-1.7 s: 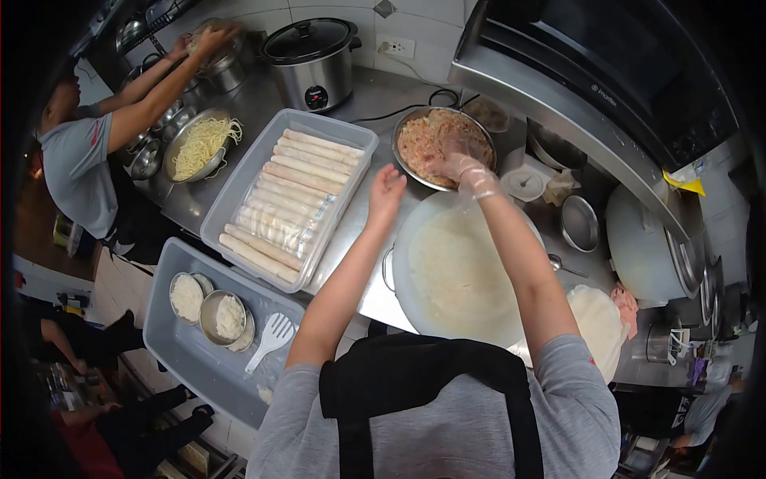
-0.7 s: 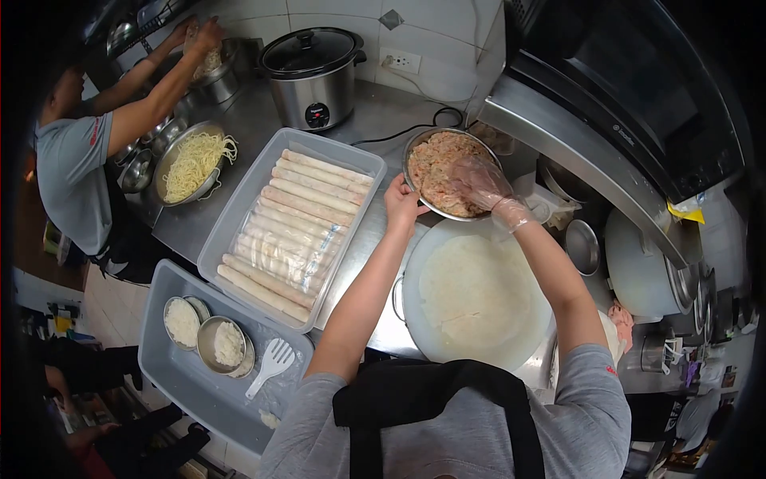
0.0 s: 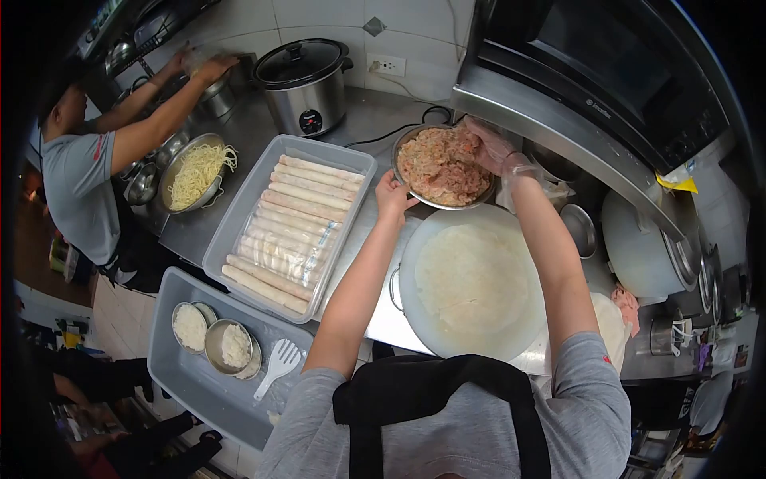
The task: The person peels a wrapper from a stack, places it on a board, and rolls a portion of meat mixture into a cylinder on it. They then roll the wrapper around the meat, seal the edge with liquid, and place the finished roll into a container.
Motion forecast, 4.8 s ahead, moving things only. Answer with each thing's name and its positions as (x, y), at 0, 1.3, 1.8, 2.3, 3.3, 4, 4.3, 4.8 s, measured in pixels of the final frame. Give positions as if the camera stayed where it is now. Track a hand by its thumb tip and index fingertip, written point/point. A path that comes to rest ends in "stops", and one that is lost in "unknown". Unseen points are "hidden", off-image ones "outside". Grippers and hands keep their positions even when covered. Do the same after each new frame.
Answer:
portion of pink ground meat: (462, 145) hidden (452, 145) (474, 125) (543, 152) (547, 163) (547, 163) (566, 159)
left hand: (410, 185)/(393, 170) (400, 244)/(386, 217) (411, 263)/(403, 236) (415, 265)/(410, 237) (404, 291)/(398, 266) (375, 310)/(366, 287) (381, 311)/(373, 288) (404, 313)/(401, 290)
right hand: (465, 125)/(461, 123) (457, 128)/(459, 119) (446, 157)/(446, 139) (471, 126)/(470, 112) (553, 119)/(539, 110) (594, 138)/(581, 126) (594, 140)/(580, 127) (590, 139)/(574, 127)

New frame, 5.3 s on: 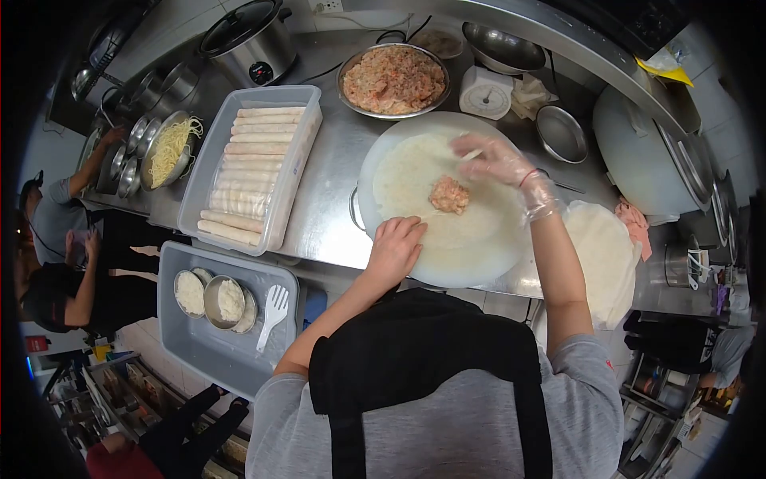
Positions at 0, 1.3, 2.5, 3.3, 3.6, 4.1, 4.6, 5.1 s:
portion of pink ground meat: (449, 195) (436, 192) (421, 193) (407, 192) (399, 193) stops
right hand: (458, 172)/(452, 154) (436, 201)/(433, 172) (444, 226)/(425, 190) (412, 202)/(417, 187) (402, 202)/(401, 187) (412, 218)/(389, 190) (399, 204)/(398, 187) (401, 205)/(402, 182)

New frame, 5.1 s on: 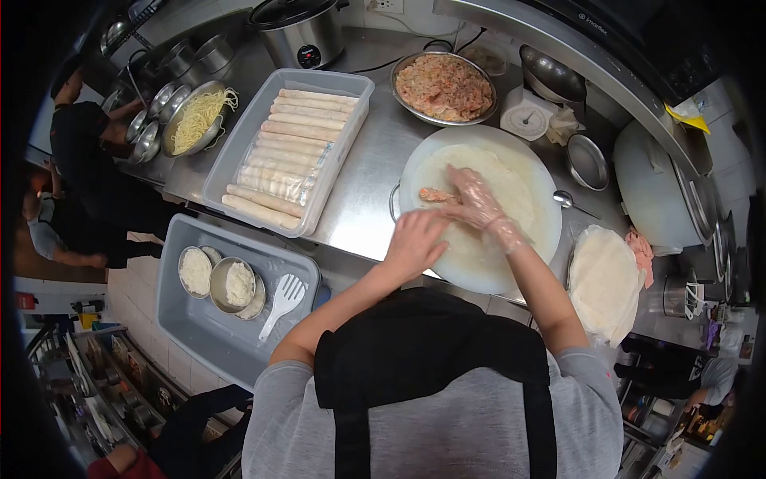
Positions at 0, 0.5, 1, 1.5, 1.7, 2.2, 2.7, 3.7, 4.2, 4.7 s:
portion of pink ground meat: (440, 196) (447, 198) (456, 198) (457, 201) (455, 201) (452, 199) (455, 200) (459, 201) stops
left hand: (443, 248)/(446, 218) (449, 229)/(423, 166) (435, 223)/(403, 164) (446, 228)/(415, 168) (445, 225)/(412, 165) (449, 228)/(417, 169) stops
right hand: (442, 208)/(446, 186) (445, 205)/(448, 190) (422, 197)/(427, 192) (463, 219)/(467, 189) (462, 216)/(465, 195) (460, 207)/(460, 195) (467, 212)/(468, 196) (472, 210)/(473, 196) (490, 210)/(492, 190) (484, 213)/(484, 196)

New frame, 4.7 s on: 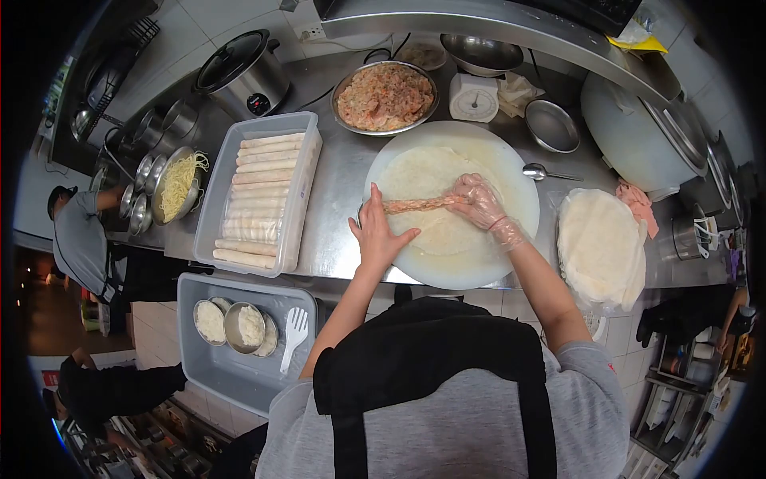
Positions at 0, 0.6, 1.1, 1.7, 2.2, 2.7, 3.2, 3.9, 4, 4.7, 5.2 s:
right hand: (450, 209)/(447, 193) (464, 213)/(460, 186) (464, 204)/(456, 187) (468, 211)/(466, 188) (483, 212)/(476, 185) (476, 203)/(472, 182) (394, 214)/(395, 202) (457, 204)/(464, 197) (467, 204)/(472, 196) (490, 208)/(488, 189) (497, 227)/(495, 199)

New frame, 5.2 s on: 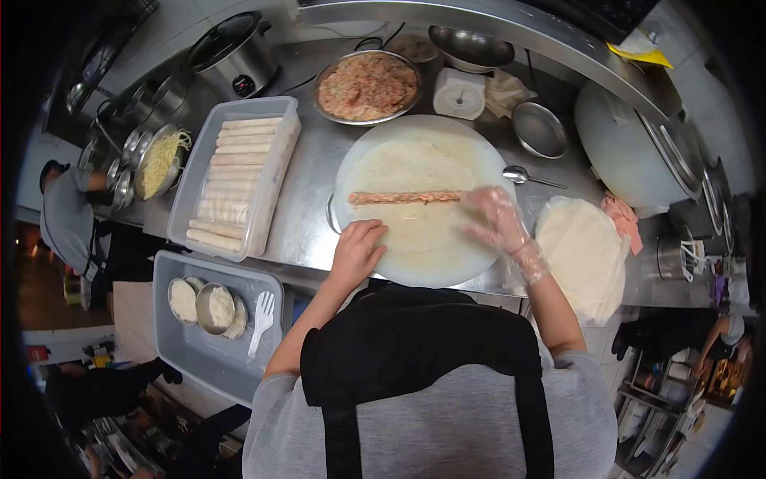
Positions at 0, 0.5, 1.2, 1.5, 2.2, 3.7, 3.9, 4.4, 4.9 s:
thin round pale wrapper: (413, 195) (415, 177) (408, 170) (409, 175) (402, 177) (412, 175) (410, 173) (408, 178) (405, 180)
left hand: (384, 249)/(384, 229) (376, 203)/(380, 199) (395, 199)/(401, 179) (396, 194)/(395, 179) (371, 200)/(366, 185) (423, 198)/(418, 185) (427, 198)/(422, 184) (447, 200)/(441, 184) (461, 201)/(456, 185)
right hand: (466, 228)/(467, 199) (451, 198)/(457, 191) (415, 183)/(418, 175) (405, 188)/(412, 178) (371, 158)/(378, 154) (442, 188)/(441, 179) (445, 188)/(443, 179) (427, 154)/(437, 159) (425, 154)/(436, 160)

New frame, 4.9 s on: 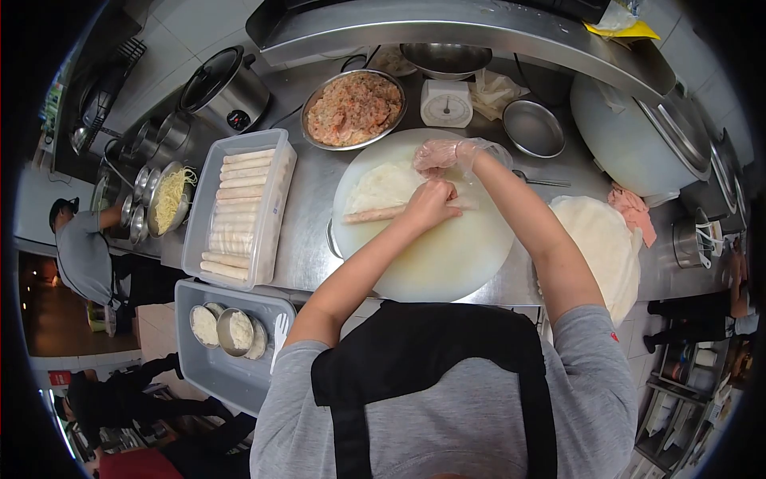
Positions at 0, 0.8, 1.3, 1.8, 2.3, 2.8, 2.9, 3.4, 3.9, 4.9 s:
thin round pale wrapper: (403, 196) (402, 198) (400, 199) (402, 202) (403, 204) (399, 196) (398, 197) (402, 188) (403, 189) (402, 222)
left hand: (457, 214)/(451, 198) (465, 219)/(461, 204) (435, 219)/(430, 203) (390, 227)/(383, 212) (381, 230)/(379, 212) (394, 225)/(397, 203) (401, 241)/(404, 206) (394, 214)/(399, 186) (384, 201)/(397, 185) (417, 264)/(406, 222)
right hand: (416, 171)/(429, 174) (417, 174)/(432, 174) (417, 173)/(427, 173) (430, 224)/(429, 206) (441, 222)/(437, 204) (434, 204)/(435, 197) (431, 211)/(431, 202) (428, 197)/(423, 191) (423, 189)/(418, 182) (524, 128)/(536, 120)

